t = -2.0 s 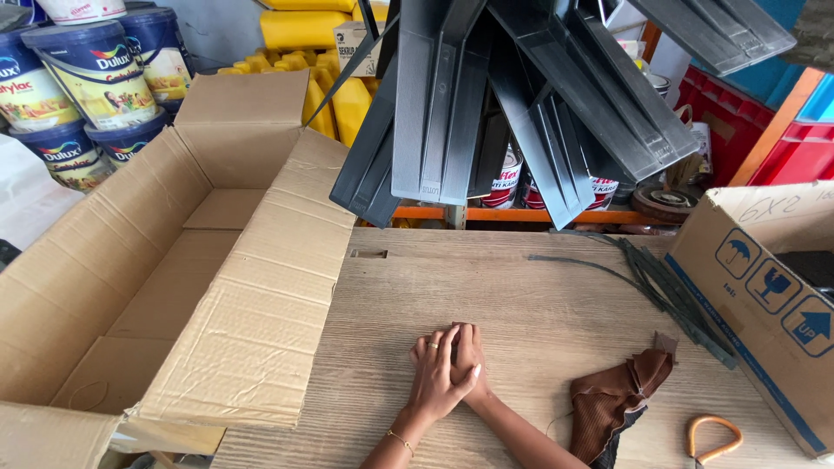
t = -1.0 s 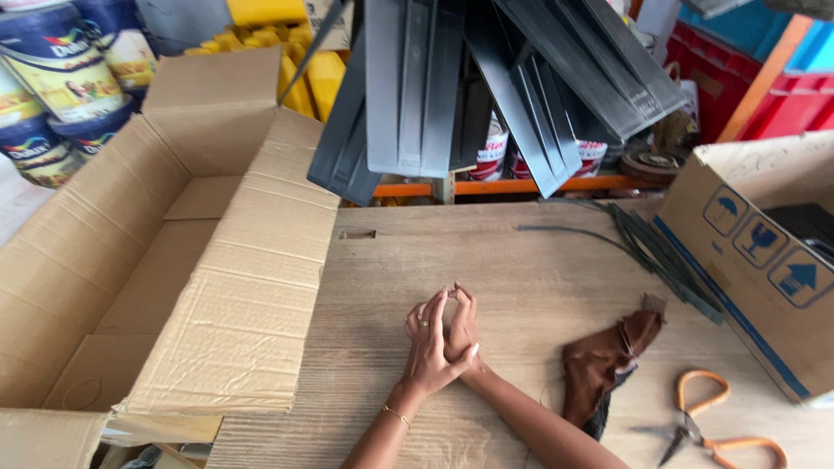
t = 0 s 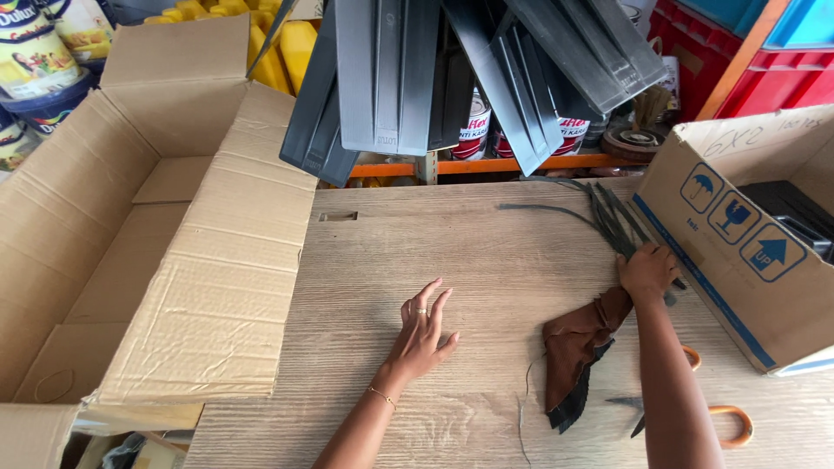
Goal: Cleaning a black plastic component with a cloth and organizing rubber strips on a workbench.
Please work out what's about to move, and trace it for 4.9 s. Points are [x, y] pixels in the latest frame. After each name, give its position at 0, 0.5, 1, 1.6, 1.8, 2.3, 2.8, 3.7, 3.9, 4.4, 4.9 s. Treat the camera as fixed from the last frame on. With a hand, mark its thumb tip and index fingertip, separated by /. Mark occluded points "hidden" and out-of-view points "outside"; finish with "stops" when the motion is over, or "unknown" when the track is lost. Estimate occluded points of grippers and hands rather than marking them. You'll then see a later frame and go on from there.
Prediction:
bundle of black rubber strips: [625, 238] [523, 315] [501, 303] [483, 303] [479, 307] [479, 309] [474, 305] stops
left hand: [460, 334]/[446, 287] [457, 336]/[449, 291] [452, 334]/[433, 290] [438, 320]/[442, 304] [449, 333]/[441, 303] [437, 321]/[449, 309] [430, 320]/[437, 301] [432, 304]/[411, 283] [432, 301]/[406, 280] [427, 297]/[402, 279] [445, 312]/[402, 276]
right hand: [615, 255]/[655, 242] [571, 326]/[563, 307] [458, 307]/[446, 276] [483, 315]/[481, 303] [462, 337]/[456, 326] [468, 320]/[457, 304] [467, 317]/[467, 307] [475, 315]/[475, 308] [472, 314]/[475, 306] [485, 303]/[487, 296] [487, 299]/[492, 292]

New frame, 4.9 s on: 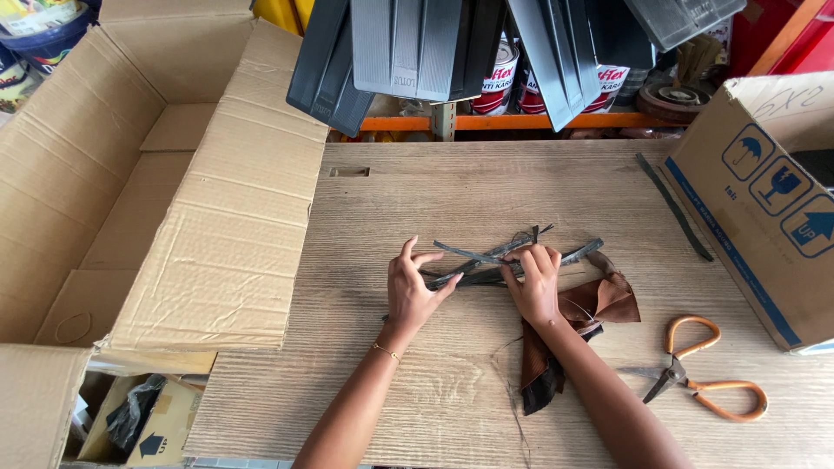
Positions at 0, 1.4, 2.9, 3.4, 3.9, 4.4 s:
left hand: [458, 275]/[416, 237] [414, 249]/[418, 240] [383, 245]/[400, 243] [408, 249]/[420, 250] [446, 282]/[461, 298] [458, 289]/[480, 305]
right hand: [502, 264]/[508, 257] [505, 267]/[511, 262] [531, 255]/[542, 260] [508, 280]/[521, 284] [475, 311]/[475, 309] [474, 308]/[487, 279]

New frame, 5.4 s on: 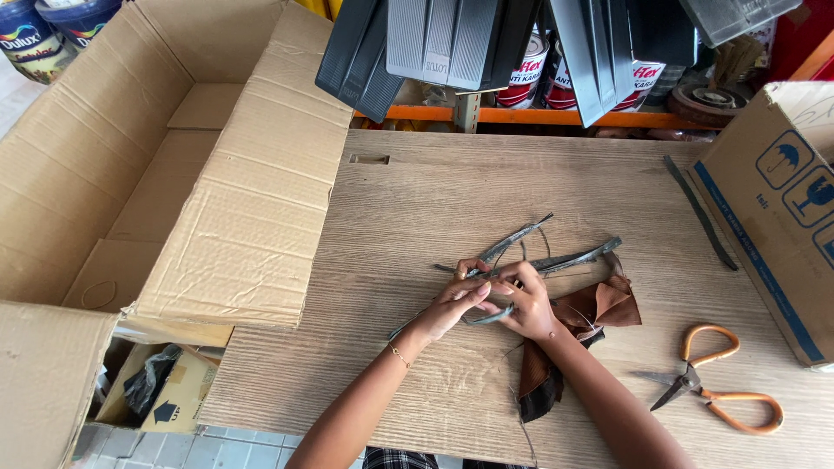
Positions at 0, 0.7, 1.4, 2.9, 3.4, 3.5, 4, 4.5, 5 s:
left hand: [482, 286]/[505, 290] [465, 262]/[480, 247] [456, 256]/[469, 241] [484, 287]/[474, 249] [488, 294]/[490, 281] [486, 288]/[489, 279] [485, 284]/[486, 276] [485, 281]/[488, 273] [479, 275]/[481, 267]
right hand: [479, 306]/[488, 277] [520, 260]/[528, 266] [478, 302]/[477, 273] [542, 268]/[546, 267] [491, 292]/[494, 287] [491, 290]/[494, 284] [499, 282]/[503, 276] [506, 281]/[507, 276] [491, 293]/[498, 281]

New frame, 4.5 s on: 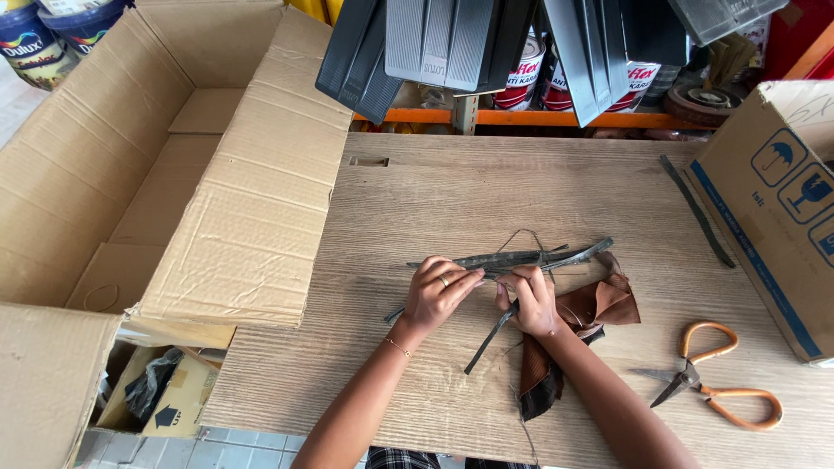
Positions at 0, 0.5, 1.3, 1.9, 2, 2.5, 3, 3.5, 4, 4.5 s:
left hand: [480, 282]/[483, 273] [475, 276]/[476, 268] [463, 268]/[463, 267] [480, 282]/[472, 284] [480, 284]/[473, 287] [480, 282]/[472, 286] [480, 275]/[472, 278] [474, 280]/[463, 283] [477, 283]/[466, 286] [483, 294]/[472, 256]
right hand: [501, 281]/[502, 277] [486, 294]/[493, 282] [507, 268]/[509, 259] [521, 272]/[519, 249] [522, 271]/[520, 249] [526, 273]/[526, 249] [502, 259]/[507, 247] [481, 280]/[485, 270] [486, 279]/[490, 268] [484, 287]/[481, 258]

